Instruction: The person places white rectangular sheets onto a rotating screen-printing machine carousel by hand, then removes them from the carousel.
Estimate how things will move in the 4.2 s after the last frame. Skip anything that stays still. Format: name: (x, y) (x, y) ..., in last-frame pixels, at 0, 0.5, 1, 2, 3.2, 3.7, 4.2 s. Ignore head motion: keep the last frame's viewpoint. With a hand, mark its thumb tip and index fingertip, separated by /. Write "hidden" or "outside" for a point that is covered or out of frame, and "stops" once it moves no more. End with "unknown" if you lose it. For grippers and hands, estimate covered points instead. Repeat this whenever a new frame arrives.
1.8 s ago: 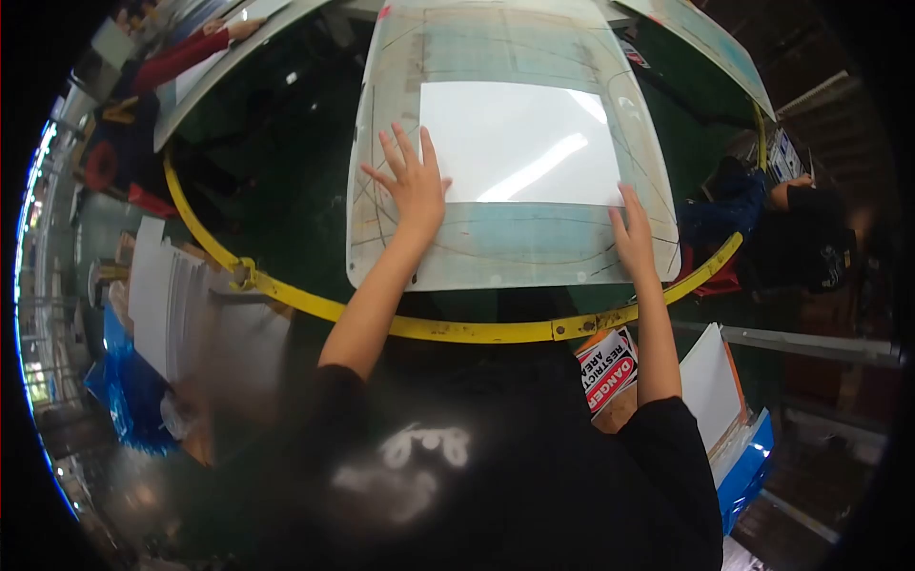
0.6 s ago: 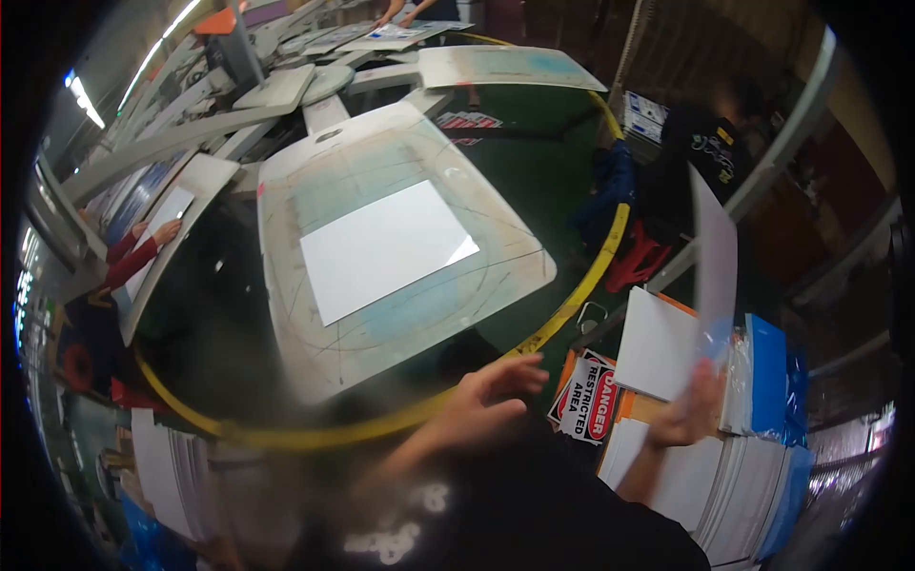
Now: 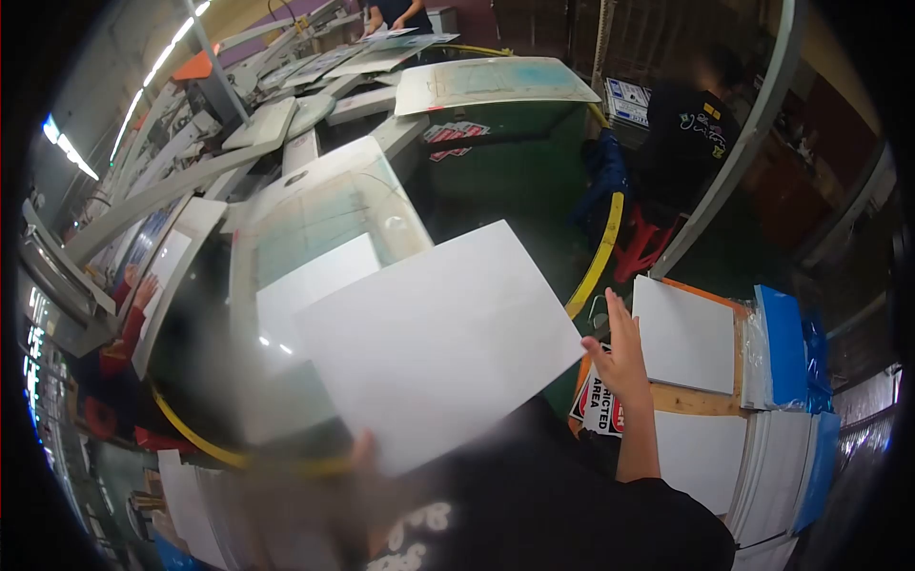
white rectangular sheet: (436, 343) (447, 335) (431, 334) (369, 270) (374, 273) (379, 276) (385, 274)
left hand: (370, 418)/(378, 402) (374, 408)/(363, 391) (368, 393)/(359, 385) (340, 340)/(320, 324) (338, 341)/(321, 325) (339, 341)/(322, 324) (380, 402)/(363, 376)
right hand: (582, 338)/(604, 298) (563, 324)/(580, 302) (537, 301)/(551, 295) (425, 256)/(452, 222) (425, 262)/(447, 231) (430, 264)/(449, 237) (540, 327)/(541, 283)

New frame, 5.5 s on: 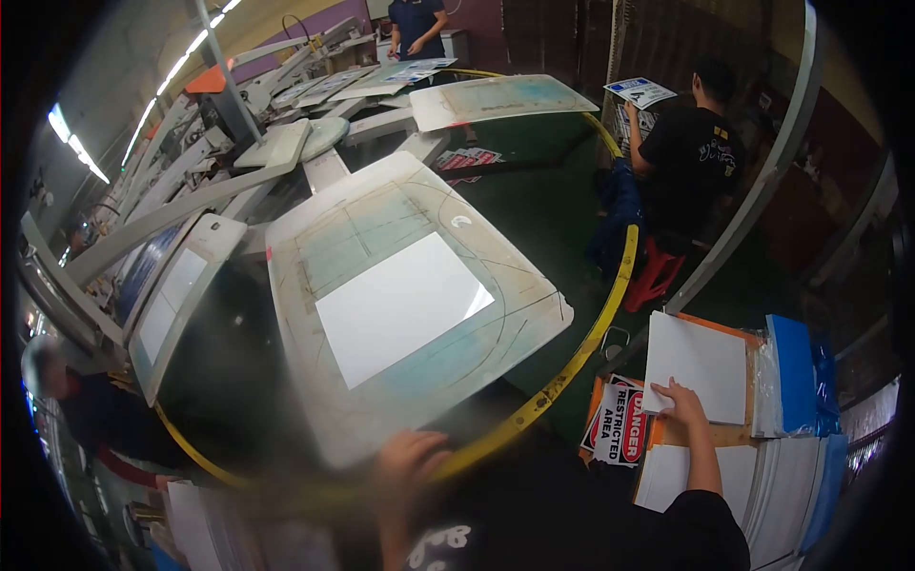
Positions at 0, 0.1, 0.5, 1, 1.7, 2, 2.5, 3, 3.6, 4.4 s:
white rectangular sheet: (698, 367) (697, 367) (701, 367) (708, 288) (439, 333) (393, 311) (370, 309) (368, 316) (389, 312) (383, 311)
left hand: (445, 455)/(440, 441) (458, 452)/(452, 440) (475, 454)/(474, 443) (571, 452)/(585, 389) (421, 438)/(422, 408) (373, 389)/(357, 362) (360, 373)/(344, 354) (358, 376)/(342, 357) unknown
right hand: (660, 421)/(655, 385) (662, 419)/(659, 384) (700, 408)/(698, 396) (698, 414)/(698, 400) (585, 313)/(590, 294) (526, 311)/(534, 290) (474, 294)/(490, 266) (469, 299)/(484, 272) (471, 298)/(486, 276) (481, 320)/(474, 298)

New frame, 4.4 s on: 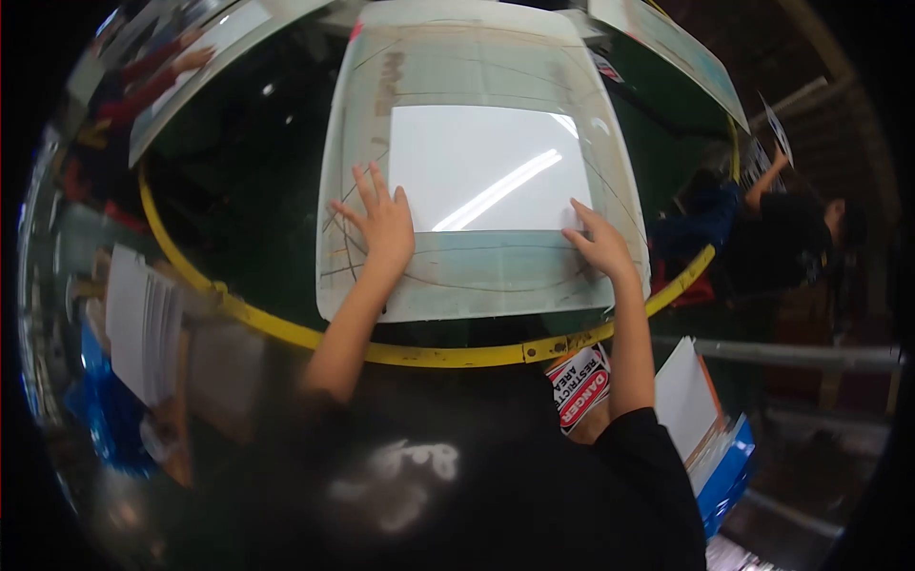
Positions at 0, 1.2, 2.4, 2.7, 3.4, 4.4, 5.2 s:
white rectangular sheet: (489, 167) (541, 198) (541, 198) (541, 198) hidden hidden hidden
white rectangular sheet: (683, 397) (719, 429) (539, 307) (471, 276) (532, 214) (479, 146) (476, 152)
left hand: (398, 212)/(397, 190) (497, 396)/(511, 367) (439, 405)/(418, 360) (346, 331)/(340, 297) (463, 297)/(445, 212) (413, 207)/(394, 152) (412, 206)/(396, 159)
right hand: (570, 238)/(575, 211) (694, 440)/(708, 428) (643, 378)/(663, 360) (630, 356)/(659, 335) (637, 282)/(668, 276) (575, 197)/(616, 182) (565, 203)/(612, 192)

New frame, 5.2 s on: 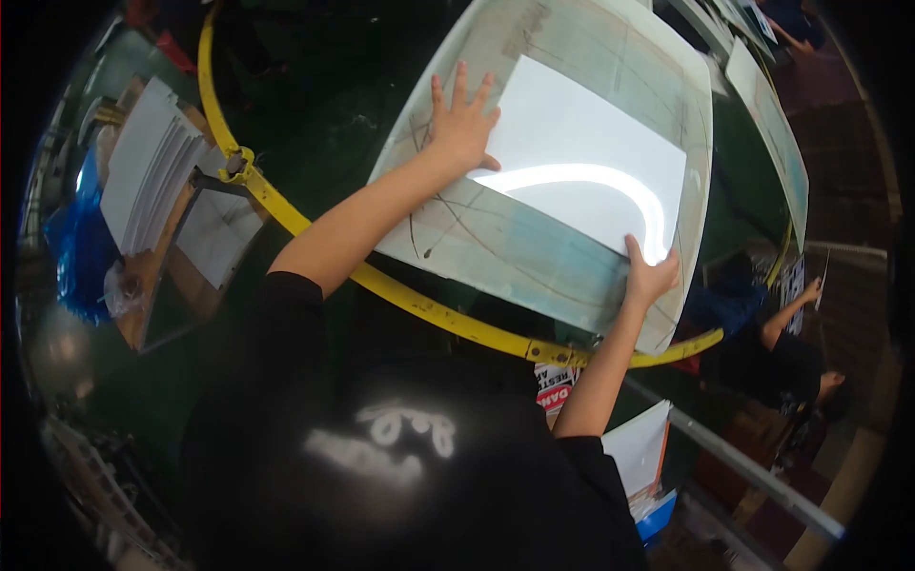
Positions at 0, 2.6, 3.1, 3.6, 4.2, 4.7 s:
white rectangular sheet: (583, 154) (494, 121) (494, 121) (494, 121) hidden hidden
white rectangular sheet: (639, 448) hidden hidden hidden (670, 282) (630, 226)

